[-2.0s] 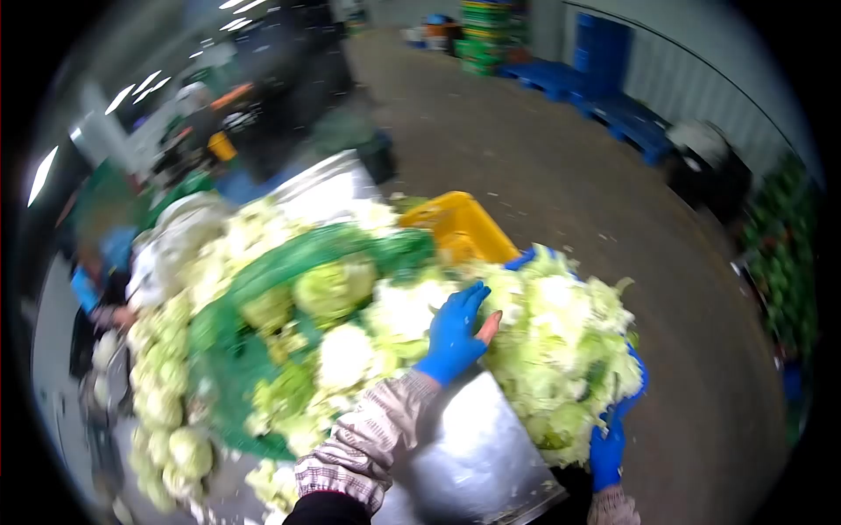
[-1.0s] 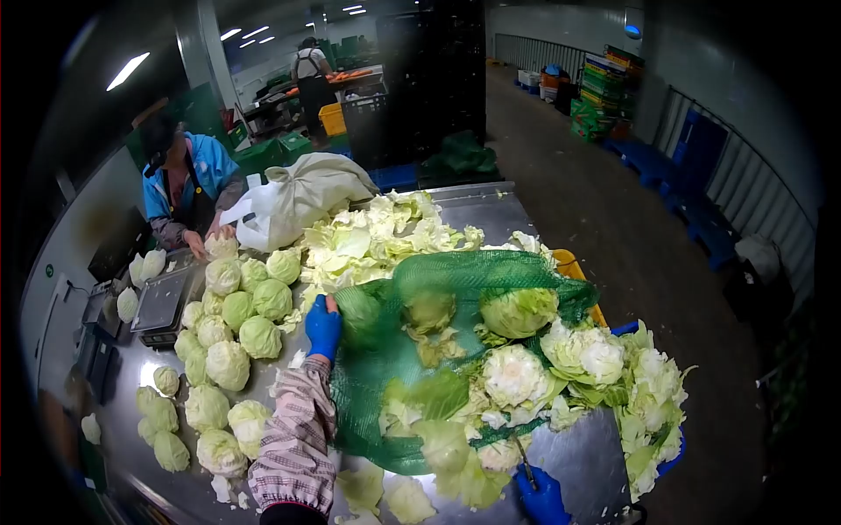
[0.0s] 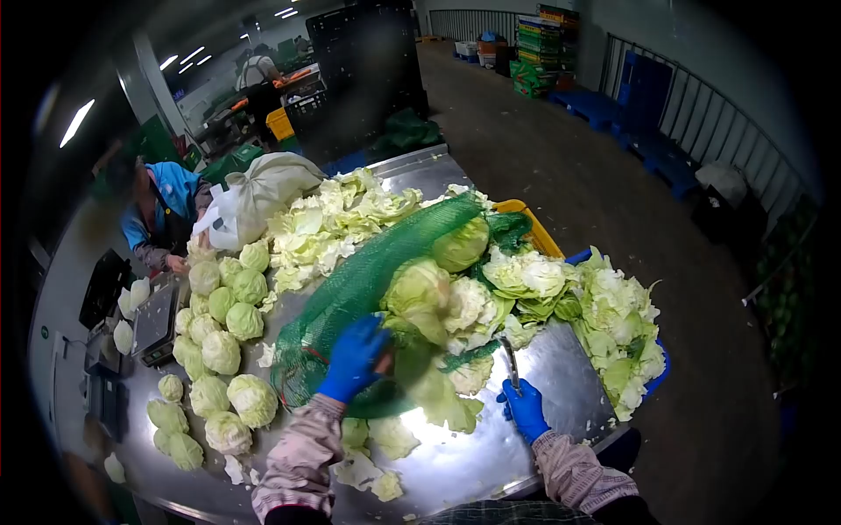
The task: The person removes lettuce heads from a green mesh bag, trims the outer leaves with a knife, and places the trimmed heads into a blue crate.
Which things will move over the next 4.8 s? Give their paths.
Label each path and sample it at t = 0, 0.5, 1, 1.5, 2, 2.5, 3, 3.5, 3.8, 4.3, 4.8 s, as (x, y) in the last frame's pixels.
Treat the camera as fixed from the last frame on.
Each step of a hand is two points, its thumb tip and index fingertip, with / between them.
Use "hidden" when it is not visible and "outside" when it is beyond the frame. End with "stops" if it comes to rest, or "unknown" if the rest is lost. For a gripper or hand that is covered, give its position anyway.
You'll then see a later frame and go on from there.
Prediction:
knife: (511, 365) (498, 381) (506, 431) (528, 416) (515, 417) (523, 408) (532, 400) (504, 433) (496, 432) (502, 404) (499, 435)
lettuce head: (394, 349) (453, 378) (496, 428) (517, 418) (491, 433) (497, 429) (486, 445) (499, 437) (494, 430) (497, 442) (495, 432)
left hand: (383, 350)/(381, 323) (454, 393)/(432, 371) (502, 456)/(464, 412) (525, 436)/(493, 392) (492, 443)/(456, 411) (502, 442)/(465, 410) (482, 458)/(449, 426) (503, 464)/(480, 406) (501, 455)/(466, 407) (498, 468)/(461, 418) (497, 454)/(474, 400)
right hand: (505, 384)/(504, 388) (496, 387)/(497, 380) (526, 453)/(524, 431) (543, 428)/(542, 427) (516, 426)/(515, 413) (518, 433)/(517, 421) (529, 409)/(531, 404) (514, 450)/(525, 424) (508, 446)/(525, 414) (507, 415)/(504, 412) (509, 452)/(519, 425)

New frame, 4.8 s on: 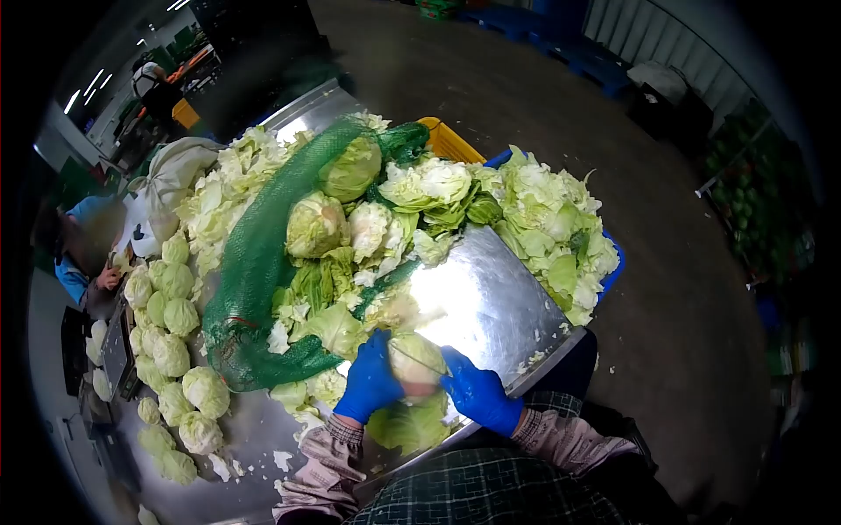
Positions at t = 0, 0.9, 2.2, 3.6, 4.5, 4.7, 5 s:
knife: (426, 365) hidden (435, 310) (466, 309) (435, 345) stops
lettuce head: (414, 364) (408, 391) (391, 397) (400, 405) (407, 408) (412, 403) (405, 410)
left hand: (428, 387)/(389, 331) (425, 418)/(372, 379) (400, 410)/(356, 383) (414, 432)/(373, 384) (420, 440)/(378, 392) (410, 453)/(373, 408) (419, 425)/(380, 397)
right hand: (442, 382)/(446, 350) (422, 322)/(434, 317) (430, 329)/(432, 326) (455, 329)/(464, 314) (439, 360)/(450, 354) (432, 370)/(446, 356) (430, 372)/(439, 362)

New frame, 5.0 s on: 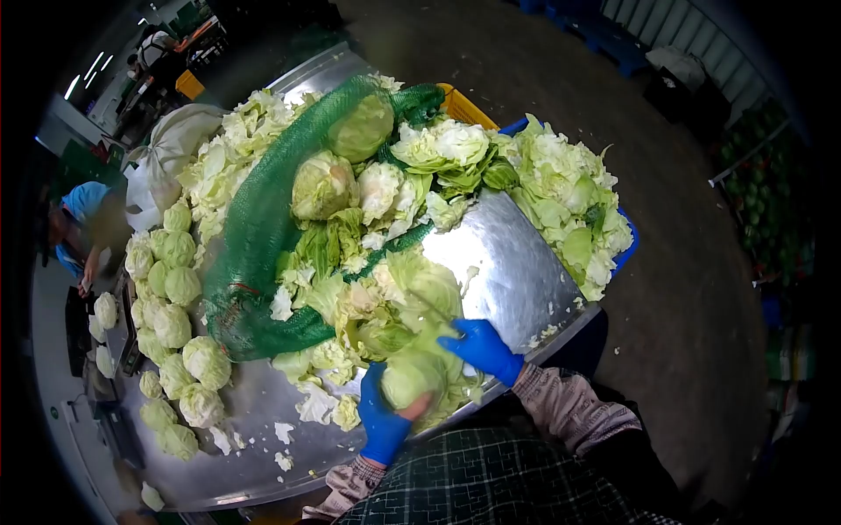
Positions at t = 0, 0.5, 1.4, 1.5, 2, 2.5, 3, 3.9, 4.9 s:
knife: (442, 319) (454, 316) (421, 354) (422, 353) (422, 341) (403, 327) (440, 304) (424, 314) (413, 415)
lettuce head: (413, 382) (408, 392) (383, 376) (381, 376) (378, 376) (370, 369) (363, 379) (364, 376) (387, 424)
left hand: (428, 398)/(387, 368) (417, 426)/(383, 389) (355, 394)/(370, 364) (350, 395)/(364, 367) (352, 408)/(345, 372) (329, 400)/(343, 358) (317, 395)/(342, 355) (325, 369)/(353, 352) (374, 432)/(387, 401)
right hand: (440, 343)/(450, 332) (452, 332)/(460, 322) (414, 393)/(411, 341) (425, 377)/(417, 348) (415, 365)/(422, 349) (408, 383)/(408, 343) (443, 352)/(429, 337) (409, 366)/(404, 348) (445, 403)/(412, 381)

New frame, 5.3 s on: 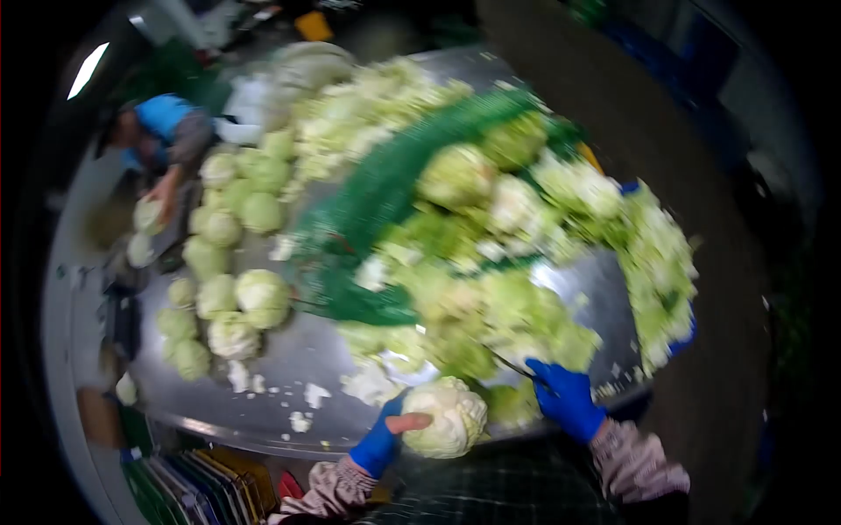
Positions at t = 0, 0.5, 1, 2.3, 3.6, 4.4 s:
knife: (518, 369) (483, 324) (632, 258) (532, 347) (532, 329) (511, 360)
lettuce head: (443, 419) (206, 253) (221, 226) stops
lettuce head: (456, 177) (456, 177) (456, 177) (498, 340) (497, 355) (492, 362)
left hand: (425, 419)/(438, 388) (222, 259)/(201, 255) (341, 184)/(326, 159) (515, 375)/(489, 307) (523, 380)/(480, 330) (515, 399)/(482, 337)
right hand: (539, 382)/(529, 363) (471, 358)/(467, 342) (625, 256)/(629, 245) (539, 377)/(547, 356) (539, 350)/(538, 342) (521, 379)/(538, 347)

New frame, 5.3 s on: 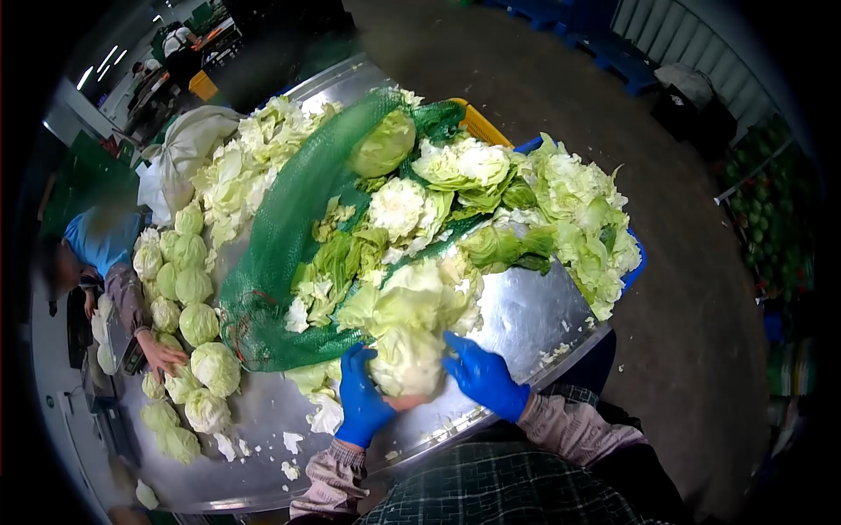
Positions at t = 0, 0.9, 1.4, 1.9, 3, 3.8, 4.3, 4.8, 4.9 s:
knife: (440, 343) hidden hidden (412, 352) (466, 257) (455, 333) (451, 320) (464, 332) (461, 335)
lettuce head: (406, 365) (406, 374) (395, 385) (406, 366) (384, 378) (432, 365) (421, 342) (434, 327) (435, 327)
left hand: (420, 396)/(370, 351) (421, 400)/(374, 364) (412, 417)/(369, 369) (437, 392)/(372, 352) (357, 403)/(361, 373) (439, 398)/(387, 356) (435, 365)/(390, 329) (442, 350)/(400, 315) (439, 350)/(399, 314)
right hand: (446, 363)/(451, 332) (452, 336)/(454, 337) (459, 333)/(464, 306) (434, 377)/(428, 337) (455, 284)/(473, 261) (458, 356)/(464, 327) (467, 353)/(464, 328) (472, 343)/(470, 336) (468, 327)/(467, 324)

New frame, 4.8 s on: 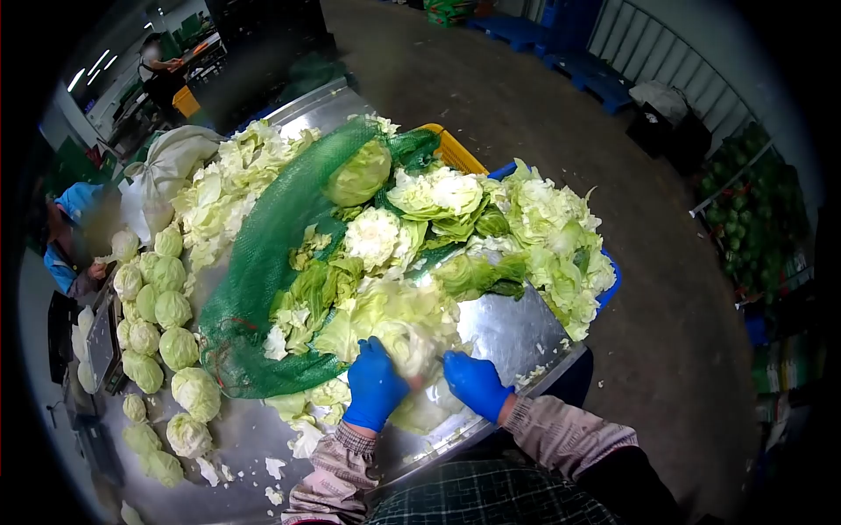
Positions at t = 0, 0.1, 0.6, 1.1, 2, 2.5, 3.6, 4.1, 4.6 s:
knife: (440, 358) (438, 362) (422, 381) hidden hidden hidden hidden hidden hidden
lettuce head: (410, 354) (412, 355) (373, 384) (385, 396) hidden hidden hidden hidden hidden
bunch of loose lettuce leaves: (392, 318) (392, 318) (392, 318) (395, 325) (576, 285) (598, 240) (598, 244) (603, 228) (576, 238)
left hand: (419, 376)/(377, 344) (416, 377)/(376, 343) (388, 411)/(349, 369) (400, 413)/(354, 377) (534, 345)/(514, 297) (590, 297)/(595, 271) (582, 256)/(566, 248) (590, 270)/(579, 256) (573, 281)/(561, 258)
right hand: (448, 369)/(446, 363) (444, 353)/(443, 350) (431, 398)/(428, 383) (415, 352)/(407, 335) (566, 305)/(555, 295) (604, 256)/(606, 255) (589, 269)/(590, 264) (606, 249)/(605, 251) (579, 246)/(578, 250)

